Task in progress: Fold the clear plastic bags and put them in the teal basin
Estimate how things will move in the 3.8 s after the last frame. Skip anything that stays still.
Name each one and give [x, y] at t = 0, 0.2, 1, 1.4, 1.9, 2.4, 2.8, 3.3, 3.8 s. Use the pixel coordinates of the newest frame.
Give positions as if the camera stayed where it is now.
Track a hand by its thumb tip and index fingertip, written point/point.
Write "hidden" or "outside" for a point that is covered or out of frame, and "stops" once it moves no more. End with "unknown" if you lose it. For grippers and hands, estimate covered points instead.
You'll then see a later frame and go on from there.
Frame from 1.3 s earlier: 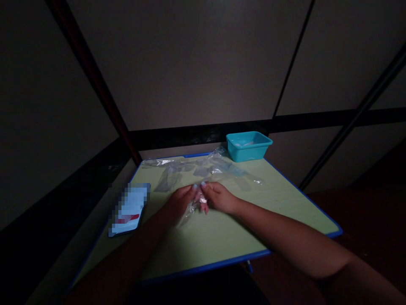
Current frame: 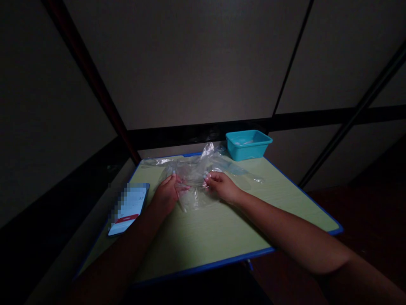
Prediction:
clear plastic bag: [193, 182] [192, 185] [196, 184] [193, 194] [199, 196] [203, 192] [204, 194] [195, 200] [192, 202]
left hand: [179, 173]/[181, 179] [171, 172]/[184, 177] [171, 170]/[183, 167] [176, 172]/[189, 167] [187, 176]/[198, 176] [189, 182]/[191, 182] [192, 182]/[195, 188] [182, 182]/[183, 185] [178, 182]/[180, 187]
right hand: [203, 179]/[205, 186] [202, 180]/[204, 190] [208, 172]/[215, 184] [201, 183]/[206, 163] [213, 167]/[214, 173] [218, 159]/[221, 167] [216, 161]/[217, 169] [211, 182]/[203, 181] [212, 193]/[206, 194]

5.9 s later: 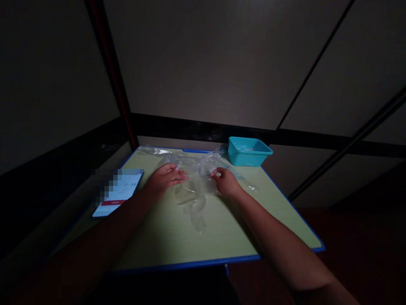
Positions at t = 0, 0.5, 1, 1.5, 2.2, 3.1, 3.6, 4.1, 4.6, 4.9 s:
clear plastic bag: [197, 195] [190, 202] [187, 197] [189, 209] [187, 217] [177, 224] [179, 225] [180, 223] stops
left hand: [183, 168]/[178, 171] [192, 181]/[188, 175] [189, 178]/[187, 180] unknown
right hand: [210, 174]/[211, 178] [206, 173]/[202, 182] [214, 164]/[208, 170] [212, 182]/[213, 187] [212, 179]/[215, 180] [195, 213]/[194, 185] [196, 220]/[193, 186] unknown

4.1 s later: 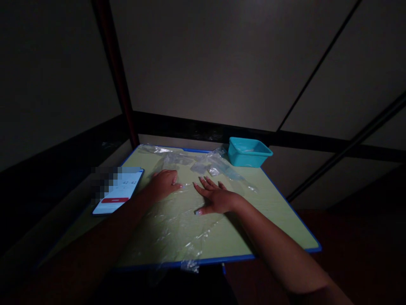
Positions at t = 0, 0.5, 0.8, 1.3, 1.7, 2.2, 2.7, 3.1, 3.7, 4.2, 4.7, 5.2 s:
left hand: [180, 185]/[174, 184] [177, 180]/[177, 180] [177, 176]/[176, 178] [180, 188]/[173, 184] [179, 184]/[173, 181] [175, 173]/[168, 178] [190, 185]/[188, 175] [196, 226]/[200, 187] [193, 187]/[193, 171] [182, 168]/[191, 163] [178, 165]/[196, 169] [178, 168]/[203, 181]

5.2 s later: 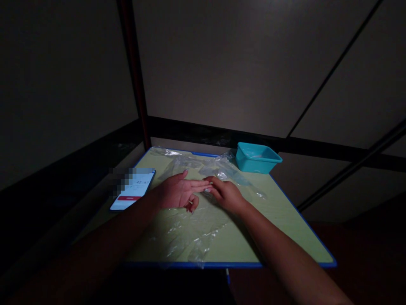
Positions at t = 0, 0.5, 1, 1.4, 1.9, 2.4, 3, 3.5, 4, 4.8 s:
left hand: [189, 171]/[212, 184] [191, 171]/[213, 189] [185, 176]/[203, 171] [183, 163]/[189, 173] [176, 158]/[195, 178] [176, 158]/[204, 170] [178, 159]/[205, 171] [175, 156]/[199, 165] [165, 153]/[191, 157] [169, 153]/[176, 169]
right hand: [207, 189]/[203, 181] [205, 194]/[207, 192] [213, 183]/[210, 173] [208, 190]/[207, 169] [208, 190]/[206, 170] [215, 188]/[205, 171] [211, 186]/[205, 176] [213, 181]/[211, 192] [200, 215]/[195, 189] [206, 190]/[204, 176]

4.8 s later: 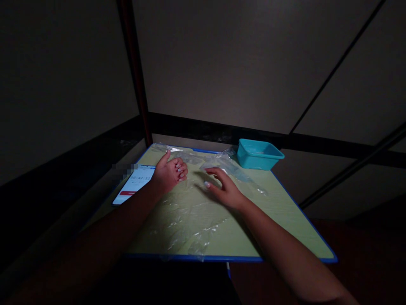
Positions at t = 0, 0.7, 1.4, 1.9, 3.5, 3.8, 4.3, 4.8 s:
clear plastic bag: [192, 217] [194, 216] [193, 212] [193, 210] [184, 209] [184, 208] [184, 203] [183, 210]
left hand: [170, 149]/[177, 165] [203, 205]/[202, 182] [203, 208]/[202, 178] [196, 210]/[198, 175] unknown
right hand: [207, 186]/[204, 172] [205, 215]/[204, 179] [206, 210]/[207, 176] [205, 211]/[204, 178] [202, 231]/[206, 241] [208, 237]/[195, 229] [202, 215]/[191, 211] [197, 208]/[195, 209]

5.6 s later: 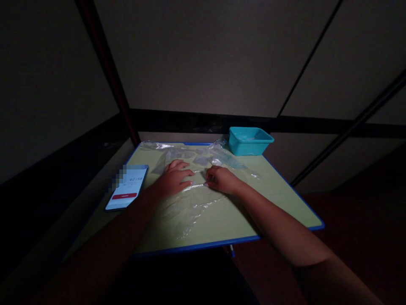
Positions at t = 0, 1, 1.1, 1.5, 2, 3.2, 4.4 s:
clear plastic bag: [187, 202] [181, 203] [180, 202] [180, 203] [178, 204] [178, 206] [179, 200]
left hand: [192, 182]/[193, 175] [157, 150]/[183, 156] [153, 148]/[181, 156] [152, 148]/[180, 157] [166, 149]/[187, 165] [173, 153]/[190, 170] [177, 154]/[190, 170]
right hand: [208, 185]/[207, 180] [204, 210]/[208, 203] [204, 222]/[203, 210] [202, 218]/[200, 212] [200, 215]/[201, 218] [193, 224]/[200, 207] [201, 225]/[184, 226]

